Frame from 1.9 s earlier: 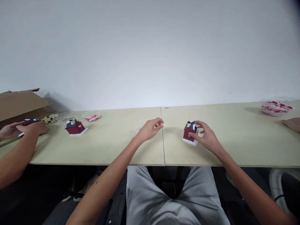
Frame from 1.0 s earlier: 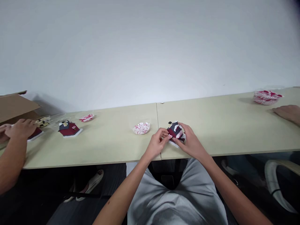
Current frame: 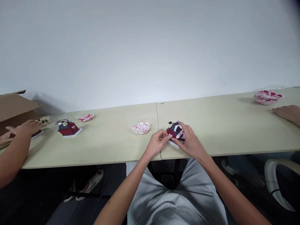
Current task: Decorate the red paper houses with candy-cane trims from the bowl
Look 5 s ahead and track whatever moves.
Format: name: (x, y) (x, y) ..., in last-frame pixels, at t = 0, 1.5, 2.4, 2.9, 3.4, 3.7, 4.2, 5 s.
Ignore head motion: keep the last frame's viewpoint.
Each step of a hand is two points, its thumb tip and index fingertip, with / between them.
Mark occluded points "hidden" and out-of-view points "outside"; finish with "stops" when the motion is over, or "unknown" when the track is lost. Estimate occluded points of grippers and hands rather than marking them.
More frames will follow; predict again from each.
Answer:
red paper house with dark roof: (175, 133) (174, 136) (97, 129) (80, 124) stops
left hand: (171, 136)/(169, 139) (173, 140)/(165, 130) (100, 126)/(93, 119) (114, 125)/(113, 121) (104, 123)/(101, 121) (113, 120)/(115, 120) (192, 140)/(197, 127) (142, 128)/(144, 126)
right hand: (174, 138)/(177, 122) (176, 141)/(175, 126) (185, 161)/(177, 149) (197, 160)/(190, 149) (196, 161)/(190, 148) (197, 156)/(195, 155) (190, 135)/(180, 122) unknown

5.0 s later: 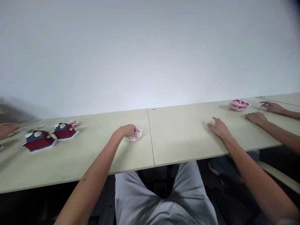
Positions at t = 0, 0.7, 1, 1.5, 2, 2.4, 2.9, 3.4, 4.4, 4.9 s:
clear bowl of small candy-cane trims: (134, 134) (134, 134) (134, 134) (134, 134) (137, 134) (139, 135) stops
left hand: (135, 135)/(136, 134) (129, 122)/(130, 121) (132, 125)/(133, 123) (139, 129)/(134, 139) (139, 129)/(137, 136) (142, 130)/(134, 140) (142, 131)/(141, 136) (143, 132)/(138, 140) (141, 133)/(144, 132) (141, 132)/(138, 139)

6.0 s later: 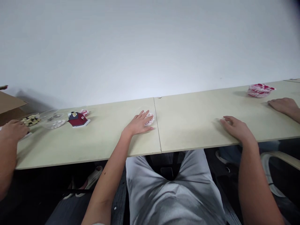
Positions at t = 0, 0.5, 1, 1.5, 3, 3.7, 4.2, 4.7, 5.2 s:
left hand: (153, 128)/(153, 116) (152, 127)/(152, 116) (148, 123)/(150, 118) (147, 124)/(149, 121) (157, 118)/(146, 124) (153, 116)/(149, 117) (152, 127)/(146, 125) (156, 119)/(144, 123) (153, 110)/(145, 116)

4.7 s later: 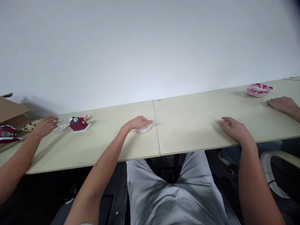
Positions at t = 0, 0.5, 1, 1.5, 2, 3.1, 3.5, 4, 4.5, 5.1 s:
left hand: (154, 122)/(143, 127) (151, 113)/(144, 120) (151, 112)/(146, 117) (150, 112)/(146, 117) (149, 108)/(149, 117) (153, 132)/(147, 129) (154, 128)/(146, 130) (153, 124)/(144, 129) (151, 122)/(144, 124) (151, 112)/(146, 118)

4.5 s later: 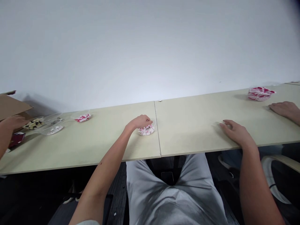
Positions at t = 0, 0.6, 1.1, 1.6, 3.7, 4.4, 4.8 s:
left hand: (152, 123)/(145, 124) (153, 112)/(148, 118) (153, 111)/(148, 118) (155, 112)/(148, 120) (158, 125)/(149, 133) (155, 117)/(152, 121) (160, 126)/(155, 123)

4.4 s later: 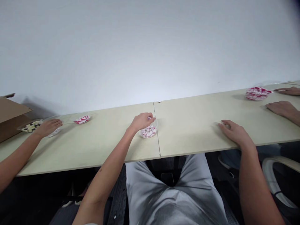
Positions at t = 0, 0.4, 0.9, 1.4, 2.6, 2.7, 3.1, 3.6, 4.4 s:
clear bowl of small candy-cane trims: (149, 131) (149, 131) (150, 132) (149, 132) (150, 130) (150, 130) (150, 131) (146, 123) (146, 124)
left hand: (154, 118)/(151, 122) (159, 126)/(155, 124) (161, 134)/(155, 133) (160, 133)/(150, 135) (158, 120)/(153, 125) (159, 123)/(154, 127) (161, 125)/(155, 131) (151, 120)/(146, 126) (143, 114)/(145, 118)

